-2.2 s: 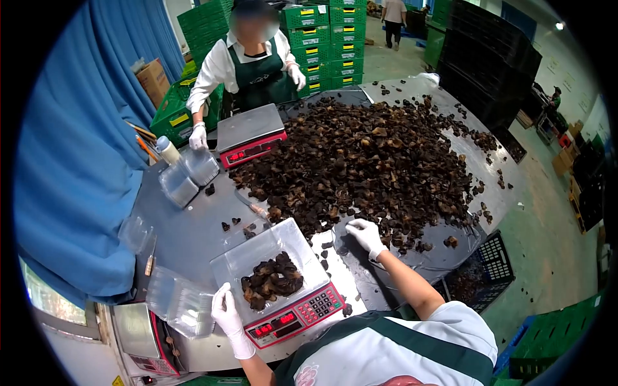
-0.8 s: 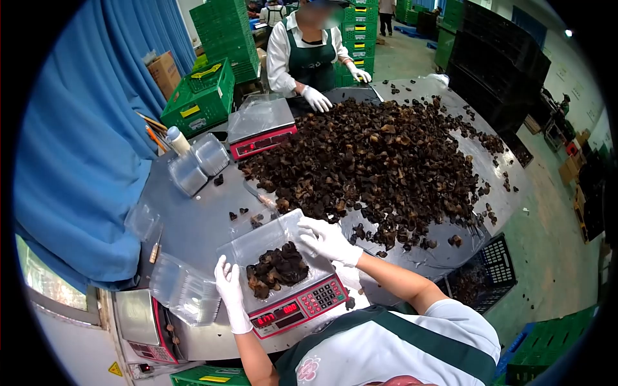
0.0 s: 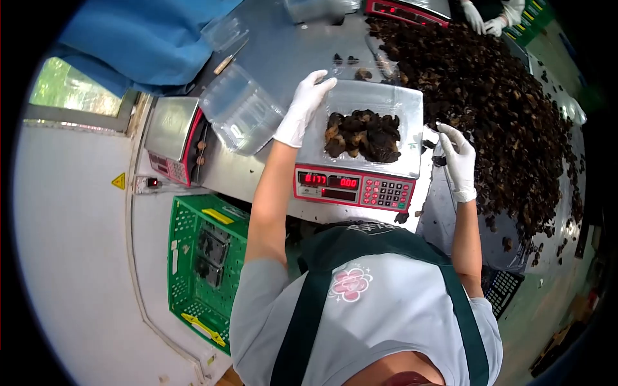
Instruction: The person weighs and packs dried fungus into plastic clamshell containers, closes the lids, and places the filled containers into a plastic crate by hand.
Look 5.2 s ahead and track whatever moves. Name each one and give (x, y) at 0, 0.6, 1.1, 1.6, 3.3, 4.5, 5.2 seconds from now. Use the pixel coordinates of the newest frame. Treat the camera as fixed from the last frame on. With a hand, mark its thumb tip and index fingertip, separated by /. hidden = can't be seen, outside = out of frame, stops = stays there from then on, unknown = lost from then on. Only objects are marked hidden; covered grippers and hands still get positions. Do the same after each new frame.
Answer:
clear plastic clamshell container: (363, 131) (363, 136) (364, 137) (373, 181) (252, 240) hidden hidden
clear plastic clamshell container: hidden hidden hidden hidden hidden (234, 101) (350, 120)
left hand: (333, 81)/(324, 73) (322, 145)/(316, 128) (326, 157)/(325, 153) (333, 160)/(328, 146) (250, 241)/(238, 237) (233, 112)/(225, 111) (409, 181)/(409, 159)
right hand: (441, 135)/(440, 127) (416, 149)/(417, 138) (402, 160)/(402, 159) (425, 163)/(425, 161) (338, 224)/(338, 221) (432, 229)/(428, 227) (467, 242)/(465, 240)

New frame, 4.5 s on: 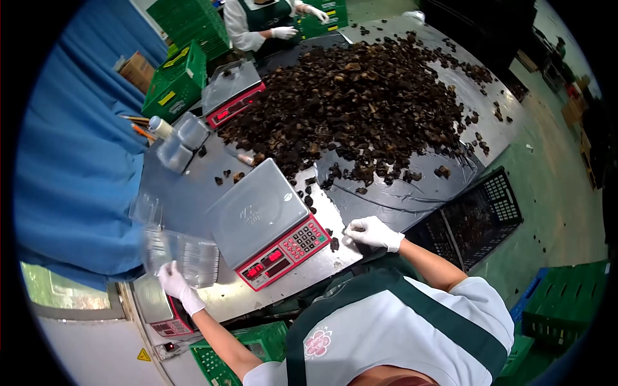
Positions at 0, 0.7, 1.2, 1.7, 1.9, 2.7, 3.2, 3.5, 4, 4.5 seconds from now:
clear plastic clamshell container: (179, 256) (243, 217) stops
left hand: (177, 263)/(172, 265) (295, 222)/(282, 210) (388, 189)/(361, 165) (377, 151)/(359, 129) (367, 145)/(353, 133) (387, 138)/(379, 119) (367, 129)/(358, 120) (386, 144)/(379, 125) (383, 186)/(385, 177) (387, 168)/(385, 159)
right hand: (347, 233)/(347, 234) (393, 211)/(393, 211) (409, 185)/(416, 161) (394, 157)/(401, 128) (381, 164)/(377, 138) (392, 106)/(398, 90) (403, 107)/(403, 96) (398, 141)/(400, 125) (414, 173)/(411, 169) (399, 179)/(397, 172)

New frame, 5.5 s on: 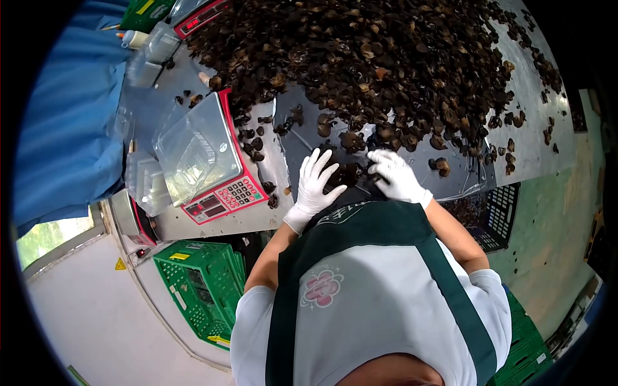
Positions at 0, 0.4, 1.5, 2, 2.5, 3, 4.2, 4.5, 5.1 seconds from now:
handful of dark fungus: (346, 175) (346, 175) (356, 182) (355, 166) (169, 158) (188, 162) stops
handful of dark fungus: hidden hidden hidden hidden hidden hidden hidden (387, 146) (260, 129)
left hand: (343, 186)/(337, 166) (359, 183)/(353, 147) (357, 195)/(361, 166) (360, 163)/(361, 158) (180, 146)/(166, 147) (296, 140)/(282, 121) (415, 146)/(423, 120) (385, 151)/(391, 143) (271, 116)/(268, 110)
right hand: (379, 177)/(373, 169) (389, 161)/(397, 133) (372, 182)/(382, 143) (396, 174)/(409, 144) (390, 151)/(401, 125) (352, 176)/(345, 158) (432, 147)/(441, 128) (420, 153)/(426, 134) (398, 160)/(403, 141)

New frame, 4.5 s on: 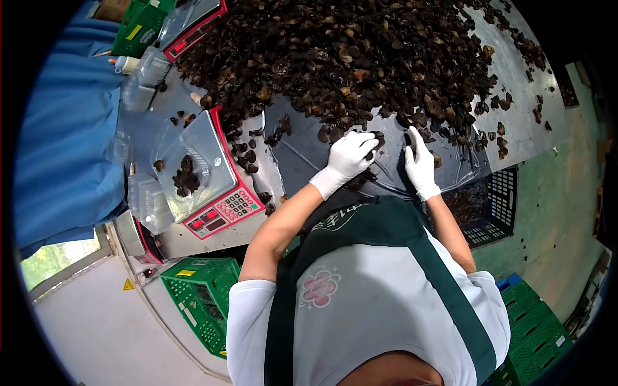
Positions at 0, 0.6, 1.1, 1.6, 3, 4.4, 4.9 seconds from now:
handful of dark fungus: (373, 144) (249, 140) (175, 166) hidden hidden hidden hidden
handful of dark fungus: hidden (332, 171) (332, 171) (332, 171) (149, 169) hidden hidden
left hand: (372, 149)/(376, 141) (257, 127)/(255, 122) (179, 161)/(167, 161) (280, 146)/(262, 127) (157, 158)/(151, 160) (327, 138)/(326, 130) (304, 116)/(291, 106)
right hand: (407, 147)/(411, 128) (386, 157)/(388, 137) (356, 167)/(357, 137) (342, 164)/(336, 132) (367, 146)/(367, 125) (362, 137)/(358, 129) (360, 108)/(360, 88)

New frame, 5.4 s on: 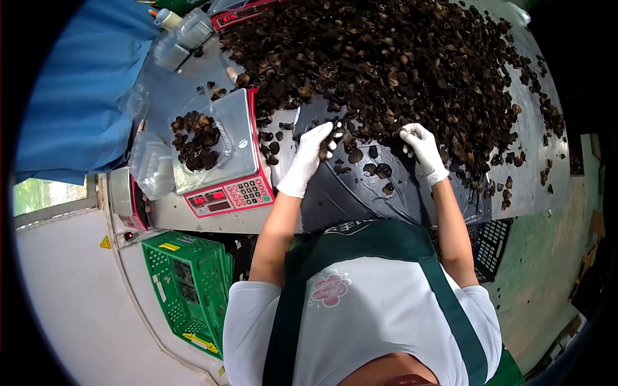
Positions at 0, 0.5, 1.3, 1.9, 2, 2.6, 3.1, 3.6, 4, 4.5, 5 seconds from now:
handful of dark fungus: (329, 142) (326, 113) (340, 141) (349, 178) (345, 173) (365, 183) (376, 185) (363, 174) (352, 173) (333, 171) (199, 142)
left hand: (330, 125)/(338, 127) (332, 109)/(324, 96) (326, 120)/(348, 120) (350, 160)/(357, 156) (347, 158)/(353, 152) (359, 166)/(373, 164) (372, 164)/(388, 167) (363, 157)/(370, 153) (348, 153)/(363, 152) (324, 151)/(337, 148) (218, 146)/(198, 129)
right hand: (400, 133)/(400, 129) (377, 105)/(380, 99) (382, 135)/(382, 132) (398, 155)/(404, 145) (400, 157)/(405, 146) (423, 140)/(431, 131) (409, 160)/(407, 154) (410, 144)/(414, 131) (413, 138)/(414, 132) (406, 150)/(408, 139) (377, 162)/(378, 153)

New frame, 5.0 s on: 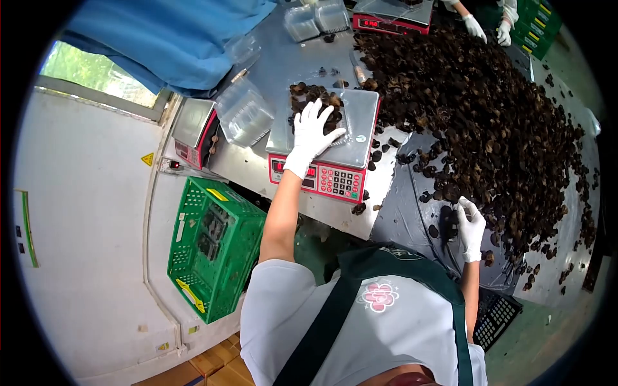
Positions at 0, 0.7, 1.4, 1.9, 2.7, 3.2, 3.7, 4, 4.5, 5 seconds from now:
small piece of dark fungus: hidden hidden hidden hidden hidden (275, 182) (275, 182) (275, 182) (286, 192) hidden
left hand: (339, 128)/(328, 104) (254, 116)/(255, 111) (288, 105)/(286, 95) (283, 104)/(279, 90) (257, 103)/(274, 91) (260, 97)/(284, 92) (261, 120)/(267, 117) (291, 200)/(297, 193) (306, 204)/(311, 201) (315, 149)/(319, 136)
right hand: (460, 207)/(462, 199) (402, 172)/(404, 167) (344, 108)/(348, 97) (390, 106)/(399, 101) (353, 99)/(355, 95) (346, 103)/(350, 98) (365, 102)/(370, 97) (377, 113)/(384, 105) (370, 120)/(375, 111) (382, 108)/(383, 101)

